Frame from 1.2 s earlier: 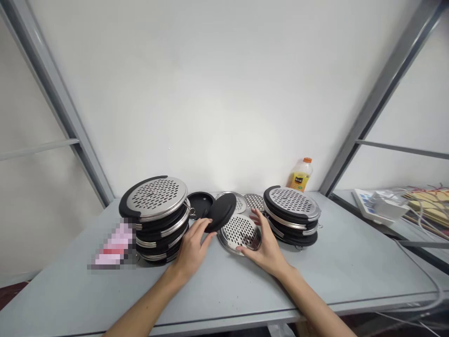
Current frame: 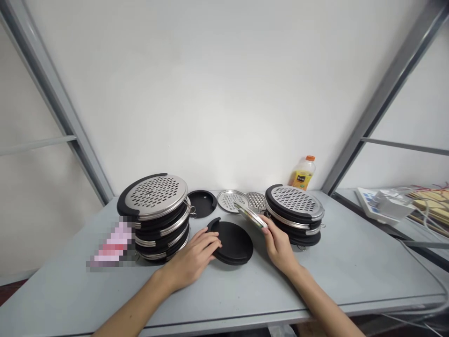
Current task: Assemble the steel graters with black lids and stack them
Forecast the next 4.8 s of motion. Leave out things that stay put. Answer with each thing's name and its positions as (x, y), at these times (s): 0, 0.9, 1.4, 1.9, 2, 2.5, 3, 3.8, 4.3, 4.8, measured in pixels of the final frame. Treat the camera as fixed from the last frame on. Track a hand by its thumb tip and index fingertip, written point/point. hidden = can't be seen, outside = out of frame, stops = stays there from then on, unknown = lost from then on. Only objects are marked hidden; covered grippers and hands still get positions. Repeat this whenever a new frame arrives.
black round lid: (231, 242) (227, 258) (220, 254) stops
round perforated steel grater: (251, 215) (237, 235) (236, 236) (234, 237) stops
left hand: (208, 255)/(223, 249) (225, 246)/(231, 230) (226, 260)/(228, 233) (222, 262)/(223, 233) (222, 262)/(223, 235) (224, 265)/(224, 229) (225, 265)/(223, 224) (225, 268)/(220, 220) (227, 266)/(220, 225) (230, 263)/(221, 221)
right hand: (263, 228)/(256, 215) (246, 250)/(238, 235) (248, 240)/(243, 227) (246, 244)/(239, 231) (246, 245)/(240, 231) (245, 245)/(238, 226) (242, 245)/(236, 224) (246, 259)/(236, 231) (246, 257)/(235, 230) (239, 240)/(233, 223)

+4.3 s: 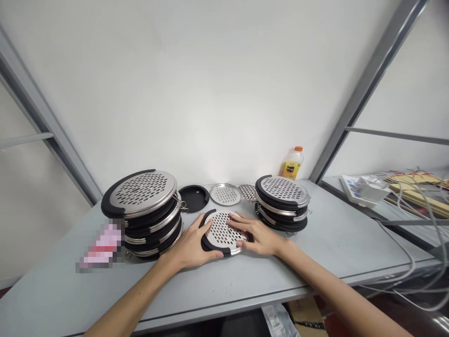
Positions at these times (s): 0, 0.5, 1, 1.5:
black round lid: (208, 243) (210, 244) (214, 245) (216, 252)
left hand: (220, 256)/(213, 219) (223, 254)/(213, 215) (227, 257)/(216, 210) (228, 263)/(213, 209)
right hand: (239, 247)/(228, 222) (231, 232)/(225, 216) (229, 232)/(222, 217) (225, 231)/(221, 209)

